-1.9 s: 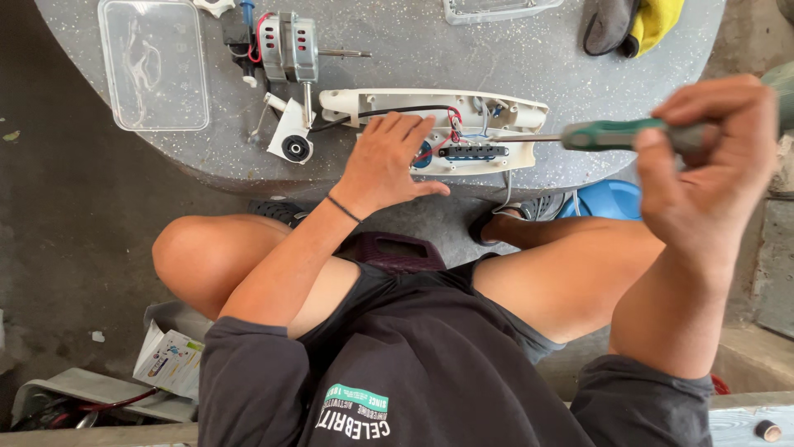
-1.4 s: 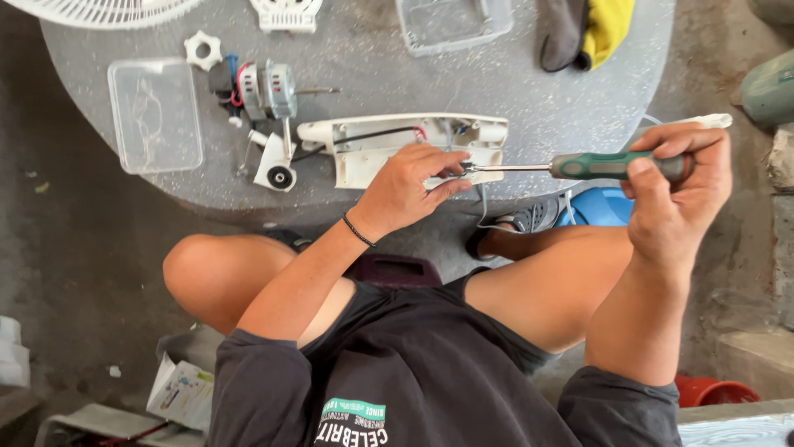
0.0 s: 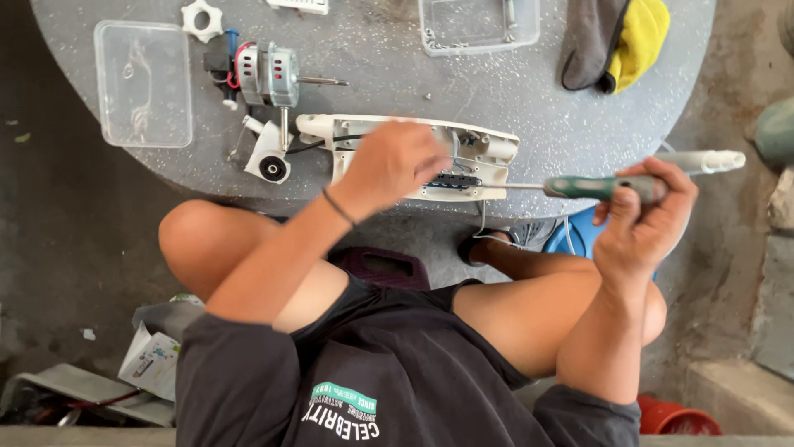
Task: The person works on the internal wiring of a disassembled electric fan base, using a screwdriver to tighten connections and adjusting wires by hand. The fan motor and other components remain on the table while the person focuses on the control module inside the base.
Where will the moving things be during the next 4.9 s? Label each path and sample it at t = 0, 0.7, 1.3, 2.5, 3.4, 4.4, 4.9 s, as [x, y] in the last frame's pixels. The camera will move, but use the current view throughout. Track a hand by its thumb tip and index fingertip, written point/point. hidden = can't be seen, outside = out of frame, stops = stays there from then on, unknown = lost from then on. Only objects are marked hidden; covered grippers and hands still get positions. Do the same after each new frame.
green-handled screwdriver: [564, 187] [538, 180] [536, 181] [528, 178] [519, 173] [519, 178] [516, 179]
left hand: [443, 165]/[436, 161] [440, 195]/[446, 182] stops
right hand: [623, 185]/[648, 172] [560, 172]/[602, 148] [551, 173]/[595, 144] [534, 171]/[584, 141] [500, 192]/[537, 139] [514, 171]/[552, 146] [508, 180]/[535, 153]

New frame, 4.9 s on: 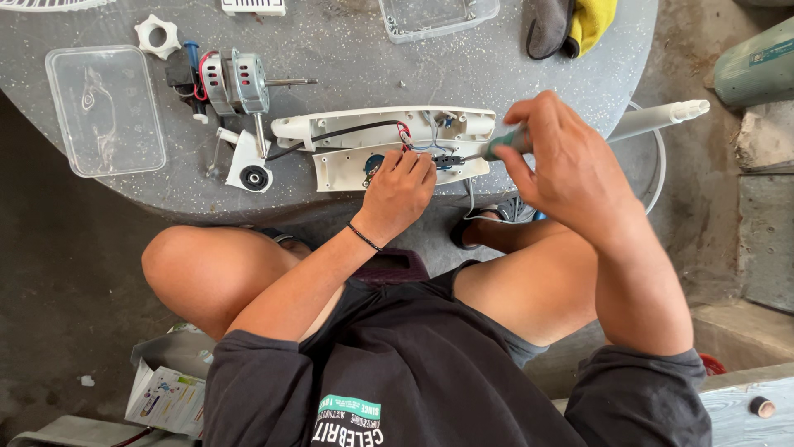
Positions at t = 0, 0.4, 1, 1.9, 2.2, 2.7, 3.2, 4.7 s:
green-handled screwdriver: [499, 148] [499, 148] [497, 148] [501, 149] [500, 146] [524, 134] [528, 141] [517, 106]
small silver screw: hidden hidden hidden hidden hidden hidden [446, 154] [404, 84]
left hand: [424, 175]/[427, 165] [425, 177]/[427, 166] [424, 176]/[427, 164] [425, 175]/[427, 164] [424, 176]/[427, 164] [423, 174]/[428, 160] [445, 162]/[441, 152] [410, 152]/[390, 156]
right hand: [491, 150]/[514, 119] [490, 147]/[511, 122] [506, 156]/[514, 128] [491, 146]/[523, 104] [506, 143]/[531, 104] [547, 133]/[581, 105] [584, 139]/[620, 116] [505, 149]/[516, 135]

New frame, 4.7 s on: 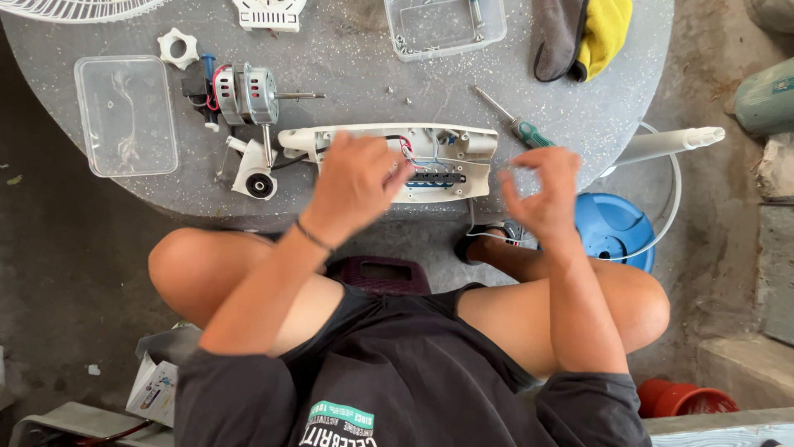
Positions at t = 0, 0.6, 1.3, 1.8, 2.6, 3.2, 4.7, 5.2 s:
left hand: [411, 172]/[391, 176] [398, 190]/[398, 182] [404, 192]/[406, 187] [428, 195]/[425, 190] [414, 195]/[420, 180] [403, 194]/[406, 181] [408, 216]/[414, 178] [408, 213]/[406, 176]
right hand: [507, 172]/[518, 160] [455, 195]/[460, 171] [465, 186]/[472, 170] [460, 191]/[478, 178] [475, 185]/[472, 171] [458, 196]/[461, 176] [469, 193]/[458, 176] [469, 191]/[458, 176]

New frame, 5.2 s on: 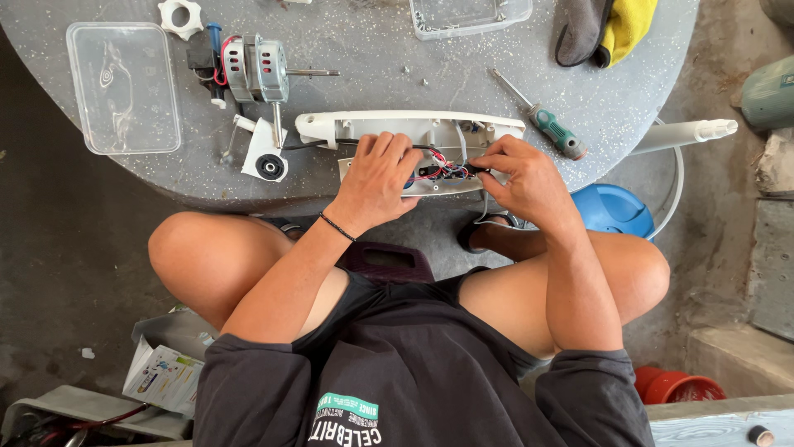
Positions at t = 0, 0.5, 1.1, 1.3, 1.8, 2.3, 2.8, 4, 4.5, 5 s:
left hand: [417, 198]/[417, 159] [422, 204]/[413, 163] [411, 196]/[407, 184] [404, 192]/[401, 183] [400, 199]/[397, 182] [405, 195]/[403, 181] [409, 199]/[412, 171] [414, 187]/[416, 179] [414, 188]/[417, 175] [399, 170]/[391, 159]
right hand: [482, 178]/[473, 161] [483, 177]/[473, 160] [474, 176]/[473, 163] [471, 176]/[470, 165] [495, 153]/[503, 142] [501, 166]/[501, 154] [490, 174]/[490, 164] [482, 172]/[482, 164] [474, 176]/[479, 165] [475, 182]/[482, 168]

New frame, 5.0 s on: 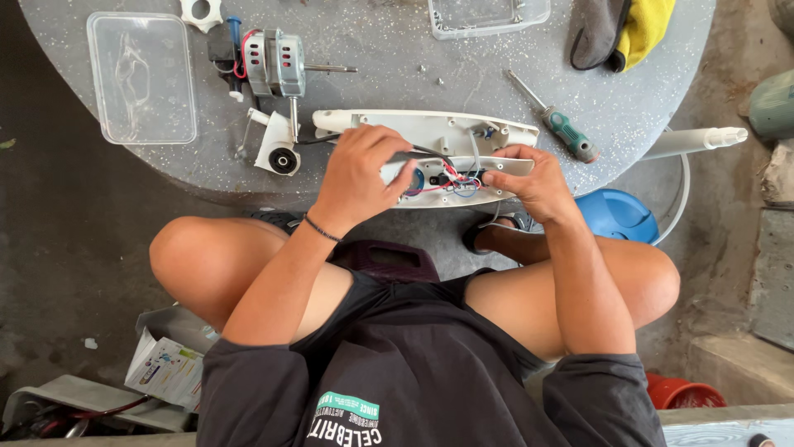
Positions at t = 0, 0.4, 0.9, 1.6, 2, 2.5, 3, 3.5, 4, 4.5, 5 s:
white control panel housing half: [435, 181] [436, 186] [438, 189] [438, 189] [443, 192] [444, 198] stops
left hand: [413, 164]/[406, 153] [427, 185]/[420, 174] [432, 188]/[431, 174] [431, 187]/[432, 173] [435, 192]/[434, 177] [432, 200]/[443, 183] [430, 202]/[440, 187] [432, 201]/[443, 184] [432, 204]/[442, 187] [430, 202]/[441, 184] [428, 200]/[431, 183]
right hand: [486, 181]/[493, 166] [486, 183]/[491, 165] [485, 190]/[485, 164] [488, 191]/[492, 163] [508, 186]/[493, 161] [514, 182]/[481, 167] [511, 187]/[478, 169] [496, 190]/[485, 173] [507, 188]/[487, 171] [501, 185]/[486, 171] [496, 184]/[487, 169]

